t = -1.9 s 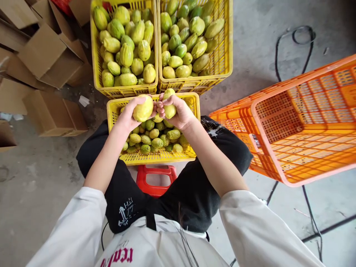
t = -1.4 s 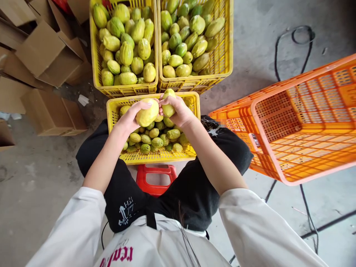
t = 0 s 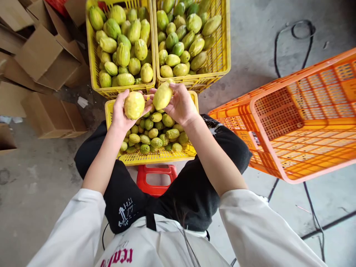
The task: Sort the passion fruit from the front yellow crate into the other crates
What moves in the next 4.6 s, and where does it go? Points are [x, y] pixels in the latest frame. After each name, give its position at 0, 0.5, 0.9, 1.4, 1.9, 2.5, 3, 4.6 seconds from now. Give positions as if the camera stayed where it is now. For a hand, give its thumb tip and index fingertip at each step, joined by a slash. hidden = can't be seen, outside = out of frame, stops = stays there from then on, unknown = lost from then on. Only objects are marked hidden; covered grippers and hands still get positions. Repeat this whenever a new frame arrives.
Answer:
round yellow fruit: [134, 105] [141, 108] [138, 108] [144, 113] [144, 111] [135, 129] [134, 128] [130, 7]
oblong yellow-green fruit: [162, 96] [163, 106] [163, 112] [163, 114] [164, 114] [171, 135] hidden hidden
left hand: [129, 90]/[138, 91] [140, 96]/[147, 95] [139, 96]/[143, 96] [146, 100]/[150, 102] [138, 95]/[146, 103] [138, 123]/[134, 125] [138, 127]/[133, 124] [135, 138]/[133, 134]

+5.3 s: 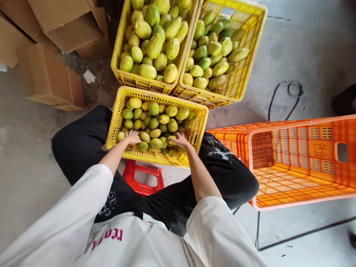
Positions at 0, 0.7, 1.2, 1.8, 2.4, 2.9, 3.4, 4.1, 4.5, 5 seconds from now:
ridged yellow fruit: hidden [142, 130] [161, 108] [162, 119] [143, 130] [148, 137] [151, 111] [165, 88] [162, 102] [158, 94]
bumpy yellow-green fruit: hidden [171, 132] [188, 111] [178, 131] hidden hidden hidden hidden hidden hidden
large pointed yellow-green fruit: hidden hidden hidden hidden hidden [161, 131] [187, 123] [207, 99] [192, 111] [194, 104]
left hand: [140, 141]/[140, 134] [146, 138]/[145, 129] [171, 95]/[173, 101] [168, 125]/[161, 112] [150, 132]/[141, 126] [150, 147]/[151, 135] [160, 114]/[156, 104] [163, 69]/[173, 81] [165, 82]/[173, 92] [149, 73]/[169, 80]
right hand: [170, 139]/[173, 137] [166, 136]/[169, 128] [209, 98]/[187, 97] [173, 125]/[178, 124] [162, 125]/[166, 114] [158, 133]/[163, 127] [195, 117]/[180, 115] [231, 93]/[204, 90] [202, 94]/[188, 96] [212, 92]/[199, 91]

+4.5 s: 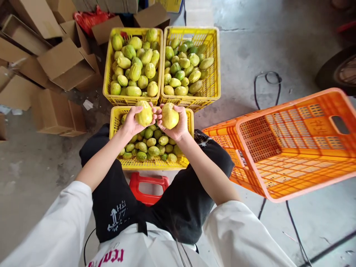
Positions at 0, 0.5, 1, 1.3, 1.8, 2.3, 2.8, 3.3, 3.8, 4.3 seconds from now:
ridged yellow fruit: [144, 113] [140, 108] [139, 113] [136, 111] [138, 103] [141, 108] [134, 103] [141, 111] stops
large pointed yellow-green fruit: [170, 116] [169, 110] [165, 117] [165, 114] [171, 112] [166, 115] [178, 105] [168, 112] [179, 106] [167, 112]
left hand: [141, 99]/[150, 104] [129, 94]/[146, 97] [132, 98]/[146, 101] [129, 97]/[144, 99] [130, 93]/[143, 92] [133, 96]/[148, 98] [125, 90]/[141, 89] [135, 97]/[148, 98] stops
right hand: [173, 102]/[164, 105] [179, 99]/[169, 100] [169, 103]/[159, 105] [174, 102]/[160, 102] [178, 99]/[169, 101] [171, 101]/[164, 103] [186, 95]/[173, 97] [179, 99]/[168, 99] [188, 94]/[178, 96] [177, 101]/[168, 100]

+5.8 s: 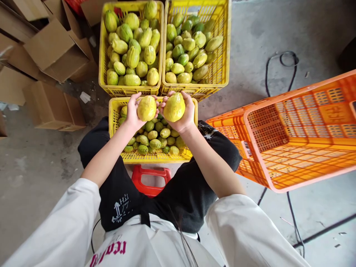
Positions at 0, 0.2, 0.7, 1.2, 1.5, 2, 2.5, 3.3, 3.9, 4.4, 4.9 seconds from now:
ridged yellow fruit: [146, 108] [149, 99] [141, 102] [145, 95] [138, 98] [141, 99] [142, 102] [141, 97] [146, 108] [146, 106] [145, 104]
large pointed yellow-green fruit: [174, 108] [178, 98] [182, 106] [178, 93] [192, 96] [182, 99] [184, 102] [182, 95] [177, 107] [184, 84] [186, 101]
left hand: [141, 91]/[154, 93] [139, 90]/[152, 86] [135, 87]/[147, 87] [135, 89]/[148, 82] [132, 84]/[144, 83] [134, 85]/[145, 87] [138, 87]/[152, 91] [134, 84]/[147, 84] [141, 90]/[154, 94] unknown
right hand: [182, 88]/[174, 93] [191, 87]/[184, 86] [189, 88]/[188, 89] [193, 86]/[188, 81] [203, 81]/[190, 79] [194, 85]/[184, 85] [194, 84]/[184, 85] [189, 84]/[182, 84] [182, 87]/[178, 94] [195, 84]/[186, 80] [194, 88]/[187, 85]

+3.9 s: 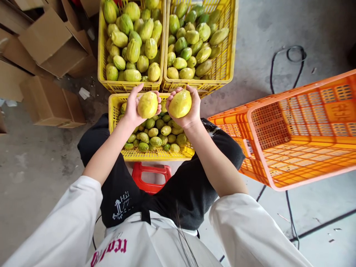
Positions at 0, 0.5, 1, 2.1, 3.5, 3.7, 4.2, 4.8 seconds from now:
ridged yellow fruit: [147, 105] [147, 102] [146, 100] [145, 89] [144, 95] [143, 96] [146, 92] [141, 96]
large pointed yellow-green fruit: [180, 104] [187, 79] [189, 97] [179, 87] [176, 94] [172, 94] [179, 95] [180, 97]
right hand: [186, 83]/[181, 90] [199, 80]/[190, 75] [198, 84]/[191, 81] [192, 79]/[185, 76] [187, 79]/[177, 81] [185, 85]/[177, 82] [184, 82]/[178, 81] [187, 80]/[176, 86]

